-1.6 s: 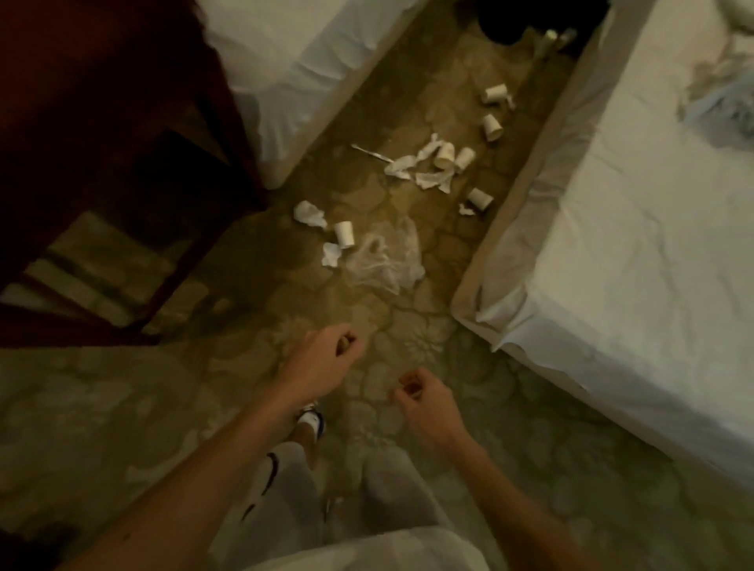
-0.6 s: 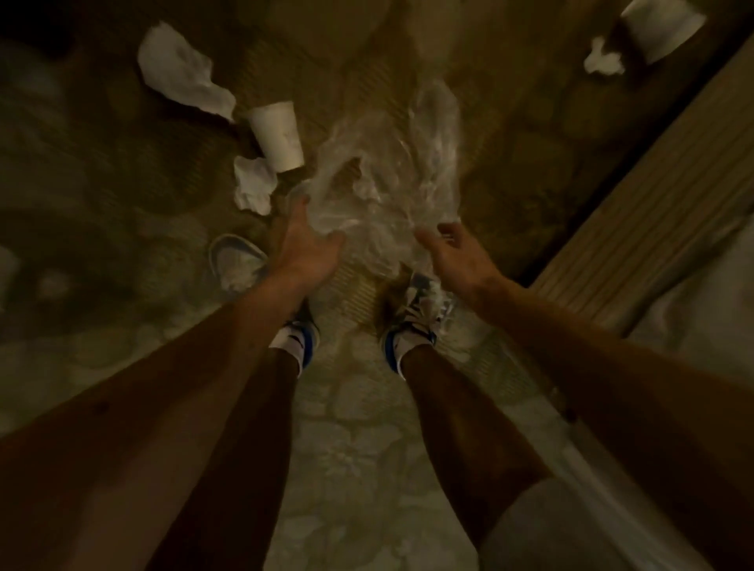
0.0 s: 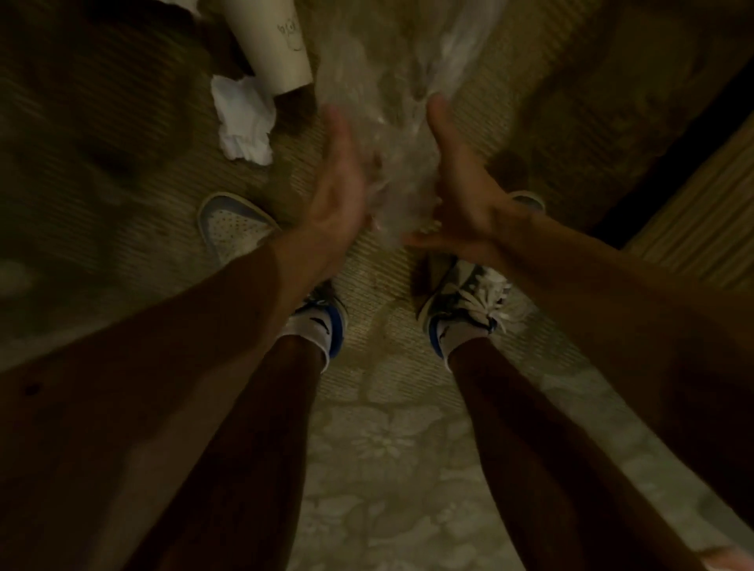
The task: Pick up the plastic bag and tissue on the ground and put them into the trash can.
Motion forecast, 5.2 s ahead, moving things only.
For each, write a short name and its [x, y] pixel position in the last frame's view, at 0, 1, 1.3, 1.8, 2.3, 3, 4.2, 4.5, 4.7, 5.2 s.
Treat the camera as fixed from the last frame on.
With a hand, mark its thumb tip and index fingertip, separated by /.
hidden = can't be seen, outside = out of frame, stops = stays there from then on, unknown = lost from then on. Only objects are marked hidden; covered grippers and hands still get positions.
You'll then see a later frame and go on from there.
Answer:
clear plastic bag: [398, 130] [457, 238] [426, 235] [336, 217] [345, 188] [352, 169] [339, 83] [346, 82] [312, 7] hidden
small crumpled tissue: [244, 119] [244, 119] [244, 119] [244, 119] [244, 119] [244, 119] outside outside outside hidden
large crumpled tissue: [183, 5] [183, 5] [183, 5] [183, 5] [183, 5] [183, 5] outside outside outside hidden
left hand: [333, 105]/[384, 122] [423, 121]/[420, 181] [361, 116]/[478, 165] unknown
right hand: [442, 96]/[390, 136] outside/[410, 99] [412, 94]/[349, 167] [296, 130]/[273, 224] outside/[2, 57] [307, 61]/[323, 115] outside/[280, 13] outside outside unknown

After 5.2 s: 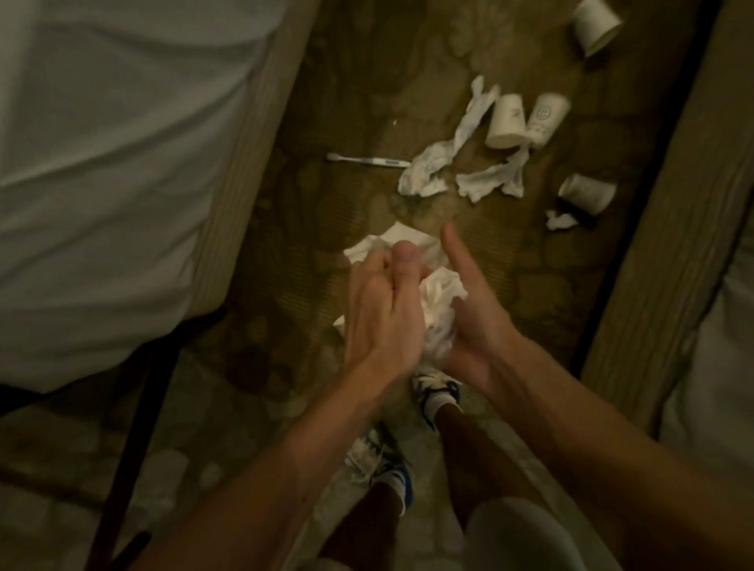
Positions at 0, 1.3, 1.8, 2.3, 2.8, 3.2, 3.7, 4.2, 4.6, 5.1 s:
clear plastic bag: [438, 344] [508, 248] [509, 252] [534, 236] hidden hidden hidden hidden hidden hidden
small crumpled tissue: [442, 294] [500, 200] [501, 206] hidden hidden hidden hidden hidden hidden hidden
large crumpled tissue: [395, 245] [477, 200] [479, 205] [532, 190] hidden hidden hidden hidden hidden hidden
white toothbrush: [369, 160] [360, 155] [426, 146] [471, 119] hidden hidden hidden hidden hidden hidden
long twisted tissue: [445, 147] [445, 147] [451, 147] [508, 152] hidden hidden hidden hidden hidden hidden
left hand: [403, 240]/[428, 262] [373, 150]/[356, 150] [447, 161]/[425, 161] [489, 127]/[484, 147] unknown
right hand: [444, 230]/[374, 258] [491, 157]/[477, 189] [495, 160]/[480, 192] [559, 119]/[514, 149] unknown

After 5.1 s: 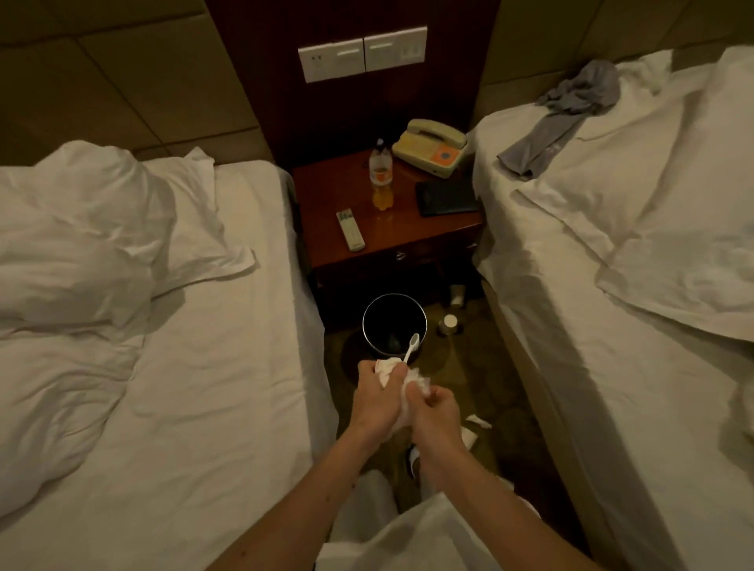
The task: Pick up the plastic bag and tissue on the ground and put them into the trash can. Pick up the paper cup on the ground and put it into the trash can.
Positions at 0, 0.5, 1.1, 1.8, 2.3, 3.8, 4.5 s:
clear plastic bag: [415, 389] [389, 325] [391, 343] [405, 335] stops
large crumpled tissue: [389, 374] [376, 308] [386, 326] [410, 311] hidden hidden hidden
white toothbrush: [410, 351] [389, 288] hidden hidden hidden hidden hidden
white paper cup: [457, 295] [457, 295] [457, 295] [457, 295] [461, 295] [514, 410] [470, 401]
white paper cup: [449, 324] [449, 324] [449, 324] [449, 324] [448, 322] [498, 439] [446, 415]
left hand: [399, 363]/[386, 363] [383, 294]/[378, 300] [391, 323]/[387, 323] [451, 289]/[453, 290] [462, 301]/[461, 293] [512, 427]/[504, 423] [467, 410]/[466, 406]
right hand: [408, 386]/[415, 387] [388, 311]/[394, 308] [407, 321]/[389, 328] [451, 312]/[448, 312] [437, 323]/[455, 315] [501, 448]/[495, 442] [463, 442]/[470, 442]

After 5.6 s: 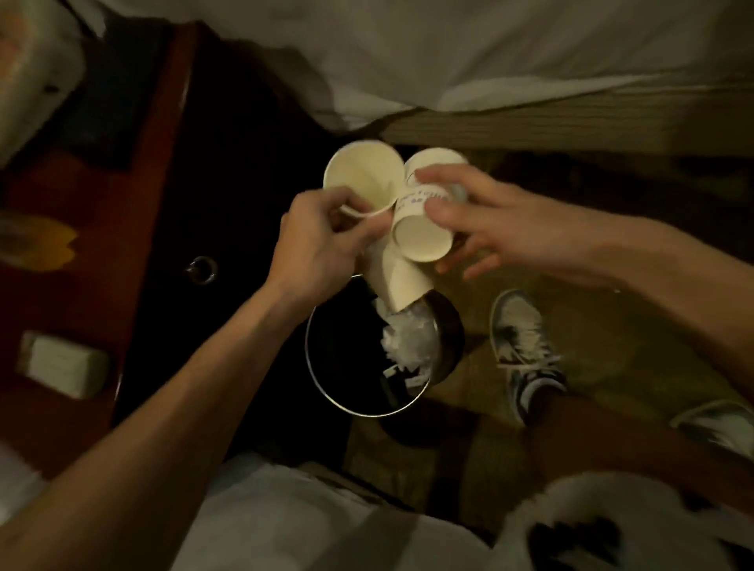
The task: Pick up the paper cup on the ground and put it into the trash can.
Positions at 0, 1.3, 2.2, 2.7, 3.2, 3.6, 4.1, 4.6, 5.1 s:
white printed paper cup: [428, 210] [411, 364] stops
smiley paper cup: outside outside outside outside [743, 271] outside outside outside outside
small tissue scrap: [631, 275] [631, 275] hidden hidden [658, 260] outside outside outside outside
left hand: [396, 216]/[384, 227] [594, 231]/[555, 285] outside outside [663, 274]/[651, 262] outside outside outside outside
right hand: [428, 207]/[408, 182] [672, 311]/[700, 335] outside outside outside/[748, 252] outside outside outside outside

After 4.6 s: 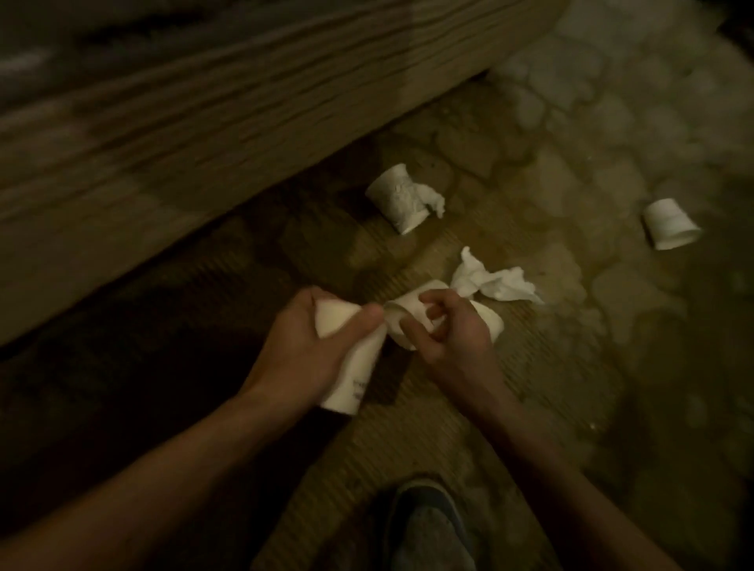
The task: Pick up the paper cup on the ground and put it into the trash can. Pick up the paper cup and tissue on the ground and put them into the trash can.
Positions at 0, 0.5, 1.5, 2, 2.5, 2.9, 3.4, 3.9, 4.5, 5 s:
smiley paper cup: [350, 356] [346, 390] [421, 406] [417, 412] hidden hidden hidden hidden hidden hidden
small tissue scrap: [261, 311] [339, 317] hidden hidden hidden hidden hidden hidden hidden hidden
smiley paper cup: [415, 311] [399, 316] [429, 318] [428, 322] hidden hidden hidden hidden hidden hidden
cartoon paper cup: [488, 321] [488, 321] [488, 321] [462, 342] [378, 21] hidden hidden hidden hidden hidden
left hand: [380, 314]/[355, 304] [396, 369]/[326, 270] [470, 353]/[437, 298] [460, 355]/[436, 301] unknown
right hand: [403, 317]/[417, 302] [428, 301]/[420, 297] [492, 286]/[478, 308] [464, 343]/[504, 327] outside unknown

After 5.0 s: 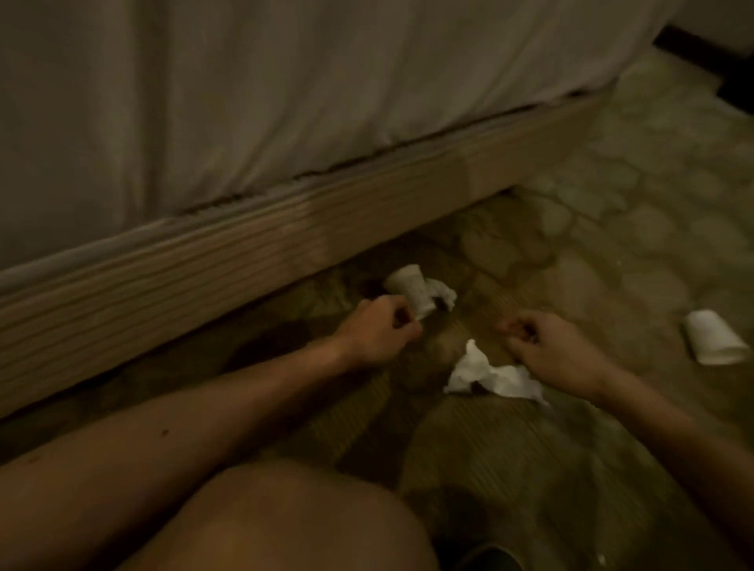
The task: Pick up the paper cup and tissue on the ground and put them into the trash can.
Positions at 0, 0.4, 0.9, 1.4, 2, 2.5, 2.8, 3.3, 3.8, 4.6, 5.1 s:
patterned paper cup: [410, 290] [417, 291] [419, 307] [443, 324] [462, 339] [487, 339] [493, 351] [485, 333] [474, 332] [461, 340] [595, 365]
small tissue piece: [442, 293] [442, 293] [442, 289] [487, 319] [534, 379] [479, 384] [444, 387] [444, 387] [444, 387] [461, 414] hidden
wide torn tissue: [495, 377] [495, 377] [495, 377] [495, 377] [472, 391] [507, 381] [514, 364] [523, 374] [506, 400] [480, 422] [604, 423]
left hand: [423, 323]/[416, 326] [415, 295]/[401, 263] [412, 289]/[403, 302] [440, 308]/[434, 314] [464, 323]/[451, 326] [492, 323]/[475, 328] [507, 331]/[489, 336] [490, 306]/[476, 312] [480, 310]/[463, 314] [469, 307]/[446, 321] [608, 331]/[590, 343]
right hand: [500, 336]/[491, 331] [445, 321]/[448, 288] [450, 296]/[444, 284] [488, 320]/[480, 311] [452, 397]/[475, 375] [495, 382]/[500, 381] [518, 346]/[494, 349] [524, 365]/[523, 353] [488, 354]/[497, 373] [447, 387]/[470, 397] [575, 361]/[571, 362]

